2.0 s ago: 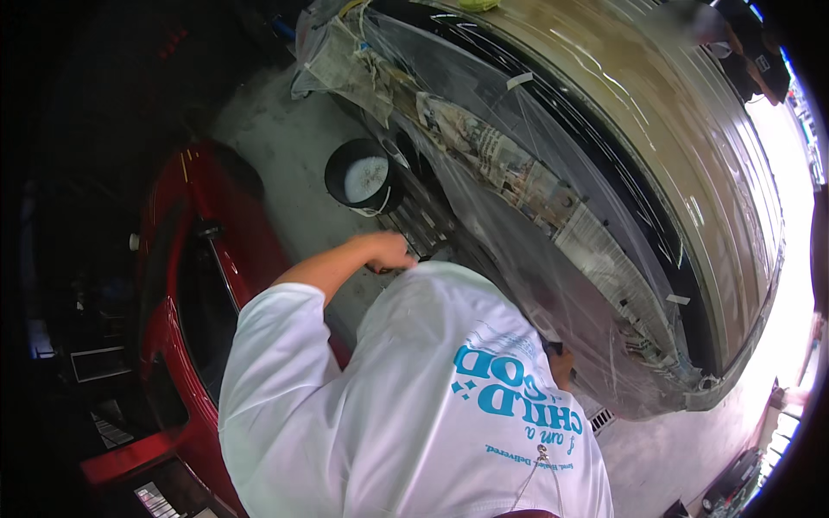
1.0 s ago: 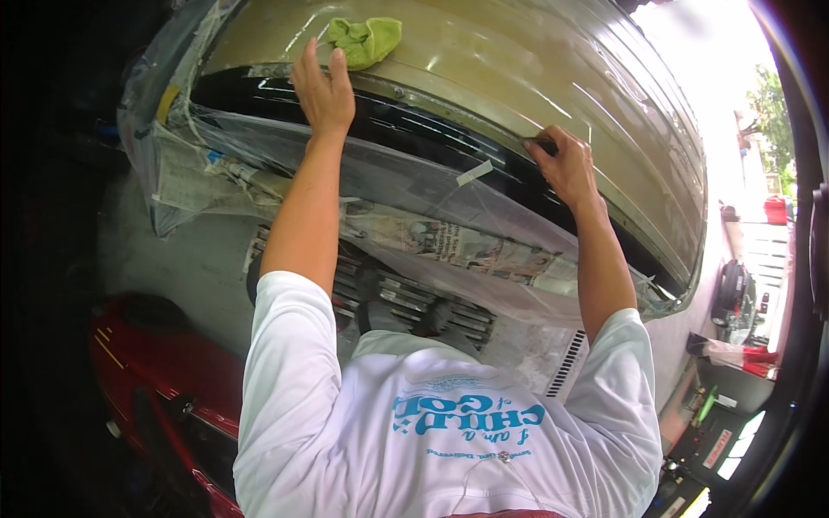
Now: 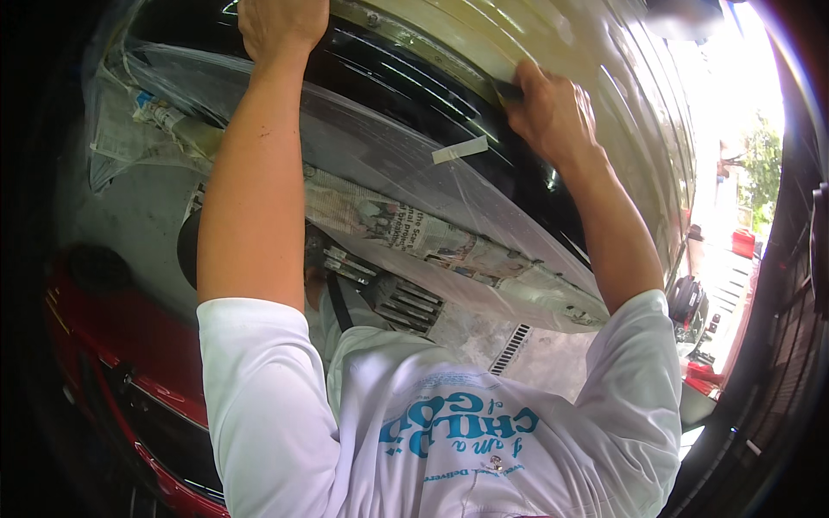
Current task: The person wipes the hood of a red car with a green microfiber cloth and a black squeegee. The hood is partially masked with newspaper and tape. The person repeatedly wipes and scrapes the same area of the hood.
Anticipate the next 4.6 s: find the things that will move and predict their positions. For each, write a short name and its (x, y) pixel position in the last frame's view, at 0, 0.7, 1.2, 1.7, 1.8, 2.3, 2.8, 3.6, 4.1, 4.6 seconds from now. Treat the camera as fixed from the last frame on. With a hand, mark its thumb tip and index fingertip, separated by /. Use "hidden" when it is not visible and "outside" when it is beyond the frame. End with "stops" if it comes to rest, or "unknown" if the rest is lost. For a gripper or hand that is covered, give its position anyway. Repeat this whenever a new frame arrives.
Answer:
black squeegee-like pad: (509, 92) (490, 83) (455, 52) (435, 43) (471, 64) (431, 39) (416, 31) (373, 11) (374, 7) outside
right hand: (516, 108)/(525, 87) (501, 96)/(514, 79) (466, 63)/(476, 43) (440, 53)/(459, 40) (467, 70)/(481, 57) (426, 41)/(448, 36) (417, 39)/(430, 26) (363, 17)/(386, 3) (365, 15)/(392, 3) (346, 9)/outside

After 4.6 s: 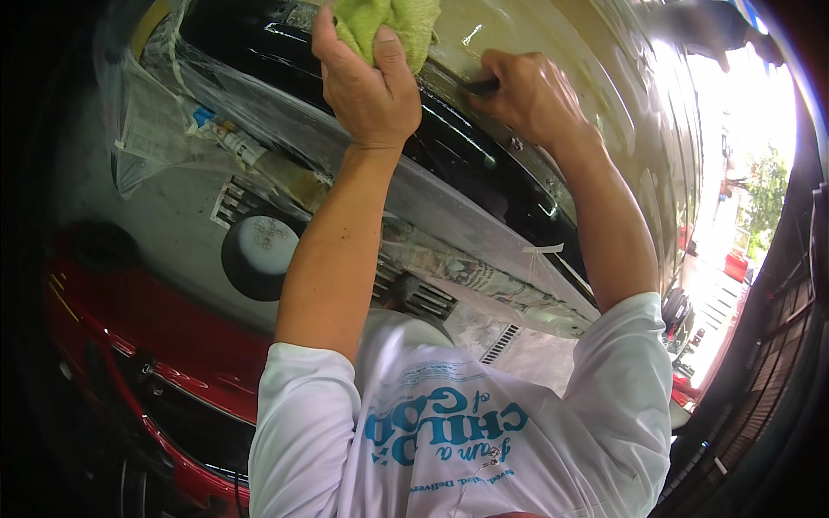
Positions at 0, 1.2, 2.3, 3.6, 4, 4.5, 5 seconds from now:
green microfiber cloth: (386, 26) (371, 20) (374, 18) (372, 15) (386, 8) (440, 73) hidden
black squeegee-like pad: (483, 88) (511, 122) (553, 160) (548, 166) (620, 229) (595, 221) (590, 208)
left hand: (393, 27)/(329, 8) (371, 31)/(312, 14) (374, 25)/(318, 5) (375, 21)/(316, 4) (426, 27)/outside (481, 79)/(430, 33) (476, 70)/(452, 30)
right hand: (478, 101)/(499, 88) (497, 126)/(513, 109) (544, 162)/(559, 155) (539, 170)/(561, 164) (618, 217)/(629, 223) (590, 221)/(602, 217) (585, 210)/(601, 204)

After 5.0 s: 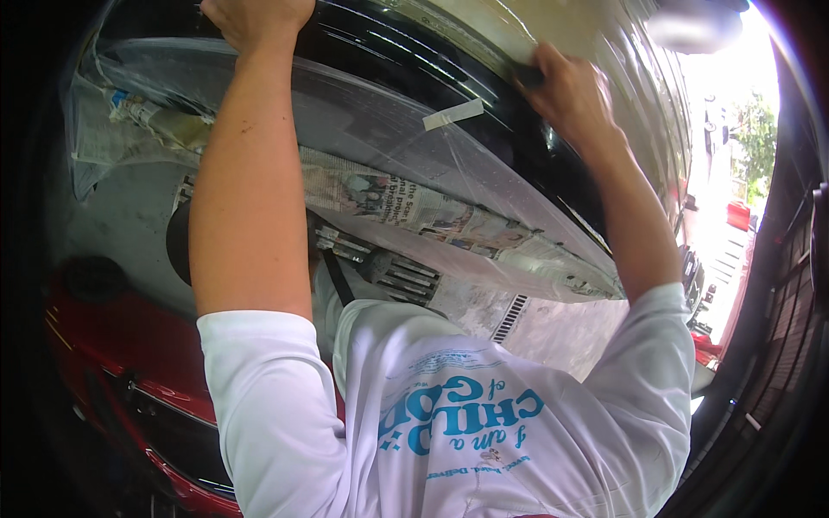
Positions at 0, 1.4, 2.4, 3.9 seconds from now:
black squeegee-like pad: (527, 76) (448, 20) outside (437, 18)
right hand: (520, 79)/(541, 68) (439, 29)/(471, 18) (417, 0)/outside (452, 26)/(450, 14)

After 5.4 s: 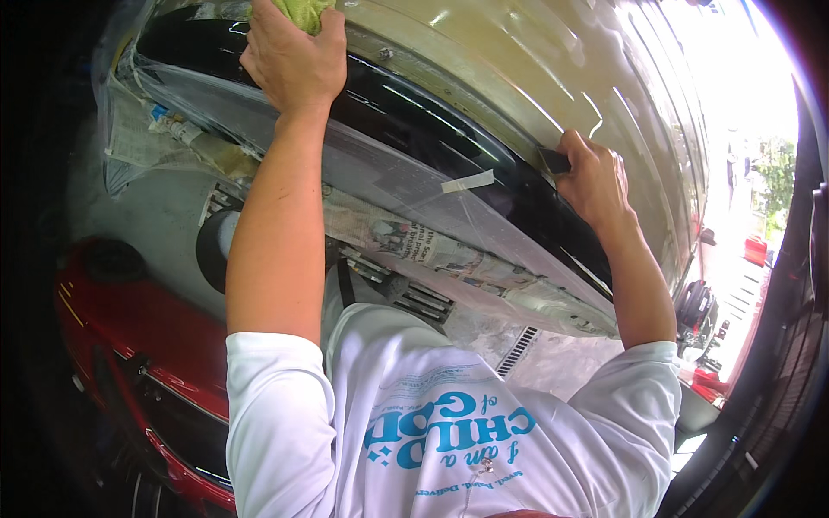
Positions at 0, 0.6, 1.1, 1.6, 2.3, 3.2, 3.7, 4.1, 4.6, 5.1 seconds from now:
green microfiber cloth: (301, 12) (303, 13) outside outside outside outside outside (546, 141) (433, 10) (490, 62)
black squeegee-like pad: (556, 161) (533, 139) (603, 154) (520, 135) (526, 139) (621, 283) (604, 358) (584, 350) (567, 358) (566, 359)
left hand: (337, 7)/outside (341, 5)/outside (331, 8)/outside (328, 7)/outside (327, 10)/outside (323, 13)/outside outside (534, 163)/(557, 139) (421, 19)/(438, 2) (479, 69)/(501, 49)
right hand: (557, 167)/(563, 150) (538, 144)/(539, 124) (591, 144)/(604, 144) (521, 138)/(527, 130) (526, 150)/(533, 139) (625, 258)/(624, 267) (605, 347)/(599, 353) (594, 336)/(588, 345) (576, 345)/(572, 346) (576, 344)/(572, 352)

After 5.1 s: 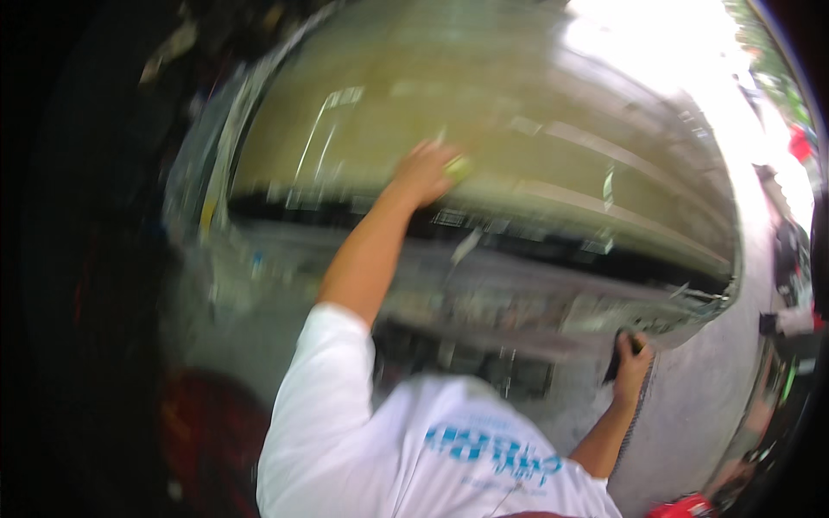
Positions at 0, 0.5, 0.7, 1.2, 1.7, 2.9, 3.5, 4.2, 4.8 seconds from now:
green microfiber cloth: (453, 167) (446, 167) (456, 175) (447, 173) (450, 175) (453, 176) (464, 178) (463, 187) (464, 193)
black squeegee-like pad: (620, 352) (620, 359) (625, 345) (610, 226) (551, 211) (526, 199) (534, 200) (602, 219) (604, 226)
left hand: (449, 175)/(455, 155) (454, 170)/(430, 152) (474, 189)/(448, 163) (461, 183)/(441, 167) (467, 184)/(446, 167) (471, 183)/(447, 163) (481, 190)/(458, 165) (469, 187)/(446, 162) (468, 185)/(447, 163)
right hand: (623, 335)/(624, 344) (621, 340)/(621, 345) (623, 330)/(625, 333) (605, 228)/(611, 221) (559, 213)/(558, 201) (525, 207)/(533, 193) (526, 209)/(538, 197) (594, 227)/(605, 216) (598, 227)/(603, 218)

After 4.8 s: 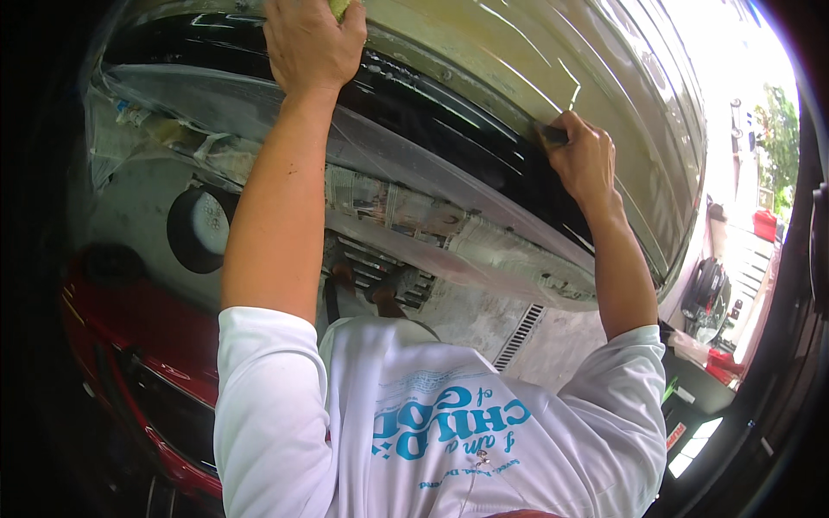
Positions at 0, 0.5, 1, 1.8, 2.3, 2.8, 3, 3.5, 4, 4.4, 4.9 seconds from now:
green microfiber cloth: (338, 8) outside outside outside outside outside outside outside outside outside hidden
black squeegee-like pad: (553, 135) (573, 149) (570, 151) (593, 178) (593, 183) (583, 174) (559, 152) (571, 159) (592, 178) (603, 192) (589, 181)
left hand: outside outside outside (386, 4)/outside (392, 2)/outside (393, 4)/outside (388, 4)/outside outside (387, 7)/outside (398, 6)/outside (401, 12)/outside
right hand: (543, 131)/(555, 124) (558, 148)/(573, 140) (565, 154)/(581, 146) (592, 184)/(601, 171) (589, 182)/(599, 169) (584, 178)/(595, 165) (562, 158)/(574, 141) (574, 160)/(582, 149) (584, 174)/(595, 166) (592, 181)/(605, 175) (592, 185)/(601, 175)

